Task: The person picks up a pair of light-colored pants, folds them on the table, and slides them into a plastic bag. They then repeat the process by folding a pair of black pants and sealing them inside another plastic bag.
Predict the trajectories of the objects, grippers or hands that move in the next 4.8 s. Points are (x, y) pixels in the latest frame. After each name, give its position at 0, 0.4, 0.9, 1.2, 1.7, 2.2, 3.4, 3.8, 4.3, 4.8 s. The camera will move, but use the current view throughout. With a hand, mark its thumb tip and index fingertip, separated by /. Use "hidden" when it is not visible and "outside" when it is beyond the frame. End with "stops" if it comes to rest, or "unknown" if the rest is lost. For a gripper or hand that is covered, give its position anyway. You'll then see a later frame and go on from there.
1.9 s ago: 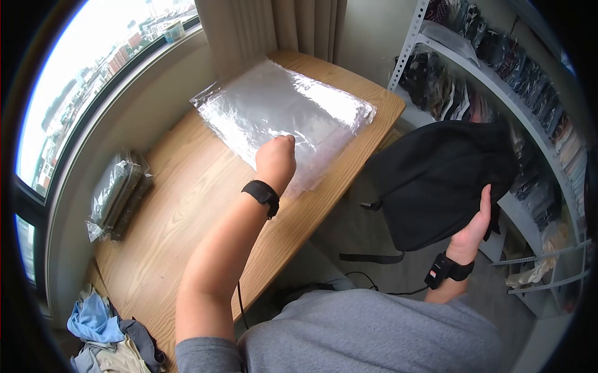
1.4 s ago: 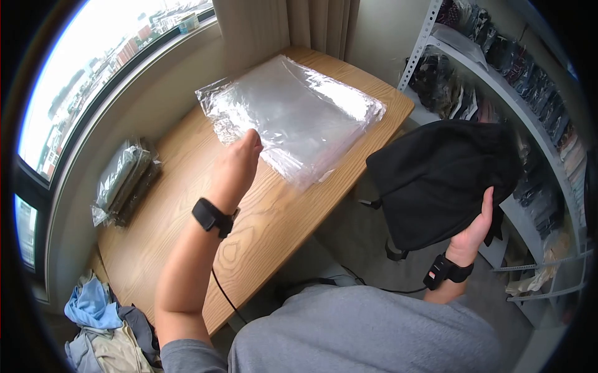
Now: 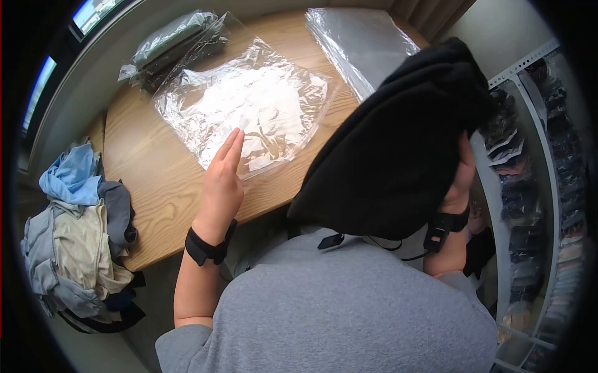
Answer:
black pants: (397, 149) (291, 177) (286, 155) (277, 151) (264, 128) (255, 143) (221, 124) (209, 123) (215, 132) (212, 140)
clear plastic bag: (245, 104) (234, 92) (213, 84) (209, 86) (205, 99) (197, 105) (197, 115) (188, 121) (183, 125) (187, 133)
left hand: (228, 169)/(241, 132) (218, 158)/(230, 119) (220, 175)/(239, 139) (218, 184)/(236, 147) (223, 181)/(242, 143) (212, 187)/(232, 153) (195, 201)/(195, 212) (223, 198)/(220, 215) (223, 205)/(224, 222) (229, 214)/(233, 228)
right hand: (464, 131)/(434, 112) (303, 137)/(282, 148) (293, 106)/(274, 123) (296, 124)/(281, 122) (281, 115)/(271, 122) (265, 122)/(258, 127) (242, 170)/(240, 155) (224, 160)/(225, 147) (252, 145)/(263, 118) (240, 146)/(235, 149)

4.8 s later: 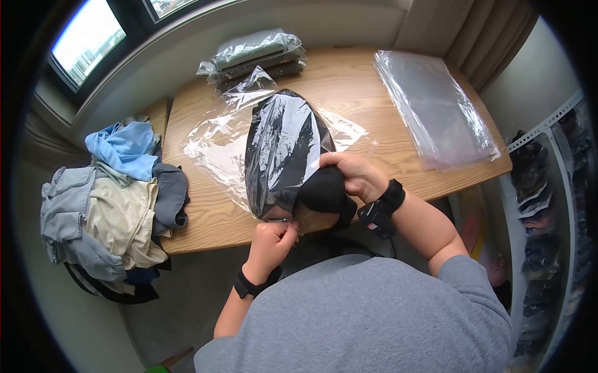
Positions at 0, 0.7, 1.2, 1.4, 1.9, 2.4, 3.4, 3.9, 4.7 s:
black pants: (292, 154) (334, 147) (335, 149) (335, 147) (324, 129) (316, 127) (292, 144) (293, 122) (275, 138)
clear plastic bag: (269, 142) (308, 131) (311, 134) (311, 134) (318, 137) (307, 132) (303, 146) (312, 136) (299, 150)
left hand: (294, 222)/(293, 236) (334, 217)/(329, 233) (331, 219)/(329, 234) (334, 223)/(329, 236) (334, 221)/(327, 234) (331, 221)/(327, 235) (331, 227)/(325, 239) (334, 236)/(324, 243) (327, 257)/(310, 263)
right hand: (316, 166)/(310, 167) (365, 169)/(377, 135) (355, 219)/(343, 207) (339, 217)/(323, 198) (301, 177)/(307, 136) (325, 185)/(293, 160) (308, 160)/(300, 158) (304, 131)/(298, 130) (313, 110)/(306, 110)

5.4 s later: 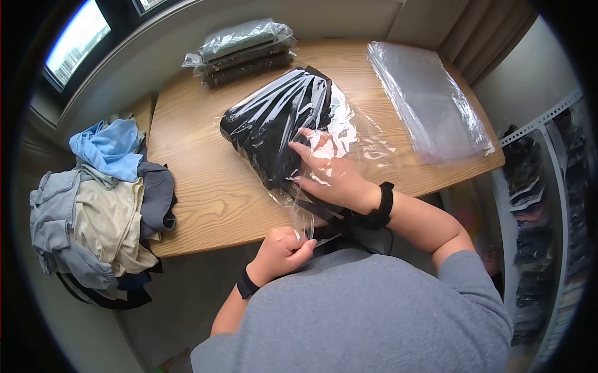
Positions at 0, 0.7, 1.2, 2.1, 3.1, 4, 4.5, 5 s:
black pants: (276, 123) (273, 125) (267, 120) (243, 119) (243, 124) (237, 123) (241, 131) (252, 140)
clear plastic bag: (301, 142) (299, 148) (293, 147) (264, 140) (266, 136) (266, 146) (269, 167) (278, 179)
left hand: (314, 245)/(303, 254) (310, 239)/(302, 249) (311, 242)/(302, 251) (311, 243)/(294, 250) (315, 243)/(298, 251) (305, 240)/(291, 250) (226, 235)/(235, 247) (216, 214)/(221, 226)
right hand: (301, 181)/(295, 139) (314, 203)/(317, 190) (277, 145)/(274, 135) (220, 164)/(213, 132) (251, 128)/(257, 88) (247, 175)/(228, 150) (371, 221)/(348, 212) (343, 149)/(349, 159)

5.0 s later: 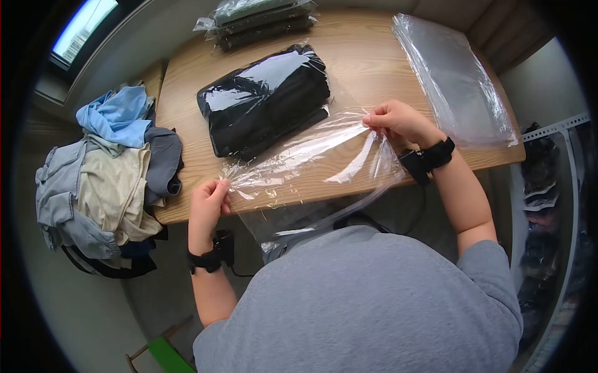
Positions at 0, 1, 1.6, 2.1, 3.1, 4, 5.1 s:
black pants: (264, 101) (288, 101) (288, 83) (315, 23) (331, 101) (331, 101) (323, 96)
clear plastic bag: (292, 145) (292, 64) (286, 31) outside (354, 156) (378, 169) (345, 116)
left hand: (223, 179)/(228, 192) (157, 89)/(172, 85) (172, 50)/(188, 51) (198, 67)/(213, 58) (293, 217)/(313, 163) (334, 195)/(331, 189) (314, 152)/(309, 135)
right hand: (363, 118)/(369, 129) (403, 24)/(378, 25) (384, 21)/(370, 31) (411, 32)/(397, 30) (407, 226)/(391, 183) (460, 212)/(455, 201) (373, 101)/(373, 89)

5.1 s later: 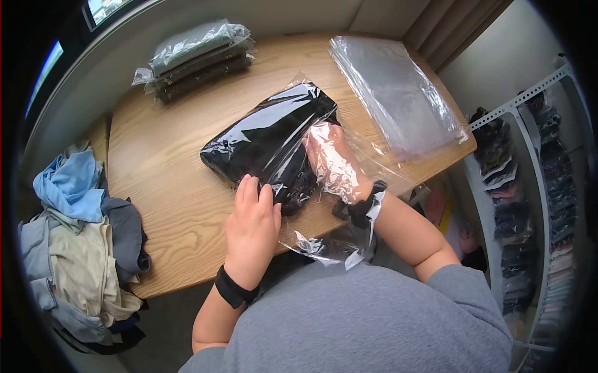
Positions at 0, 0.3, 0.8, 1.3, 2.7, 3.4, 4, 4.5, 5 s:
black pants: (273, 145) (271, 144) (271, 141) (271, 139) (274, 134) (277, 136) (280, 132) stops
clear plastic bag: (301, 168) (296, 167) (300, 163) (299, 163) (302, 156) stops
left hand: (275, 206)/(266, 191) (275, 206)/(266, 188) (274, 204)/(266, 184) (275, 205)/(267, 185) (277, 202)/(267, 179) (278, 200)/(270, 177) (279, 198)/(274, 174) (282, 196)/(277, 173) (278, 195)/(271, 171)
right hand: (322, 137)/(320, 126) (309, 129)/(315, 122) (306, 125)/(312, 113) (306, 126)/(309, 121) (294, 114)/(287, 91) (286, 147)/(282, 117) (303, 129)/(290, 100) (288, 130)/(308, 89) (288, 157)/(293, 119)

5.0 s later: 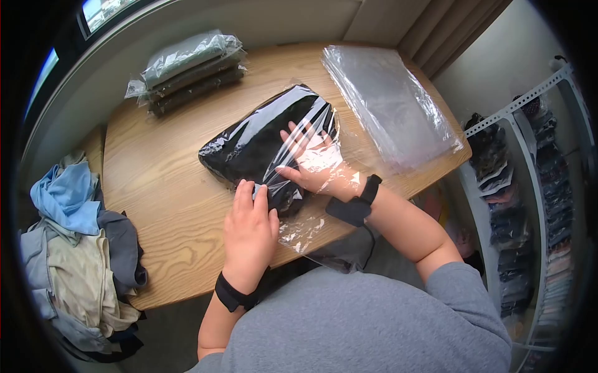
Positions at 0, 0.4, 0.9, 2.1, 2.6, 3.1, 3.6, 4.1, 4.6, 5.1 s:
black pants: (269, 145) (254, 156) (250, 178) (252, 182) (264, 196) (269, 202) (265, 203) (263, 198) (253, 194) (252, 187)
clear plastic bag: (297, 173) (280, 188) (276, 211) (270, 221) (265, 192) (263, 193) (263, 200) (264, 195) (253, 192) (252, 186)
left hand: (270, 212)/(262, 188) (259, 220)/(243, 189) (221, 248)/(222, 215) (226, 276)/(226, 264) (188, 249)/(207, 260) (197, 231)/(210, 253) (205, 254)/(213, 256) (241, 228)/(218, 188) (263, 228)/(254, 184) unknown
right hand: (280, 173)/(285, 134) (266, 193)/(260, 161) (392, 278)/(367, 284) (337, 199)/(329, 195) (355, 188)/(348, 199) (331, 226)/(329, 211) (293, 218)/(290, 192) (297, 194)/(290, 167) (294, 189)/(282, 165) (292, 190)/(281, 166)

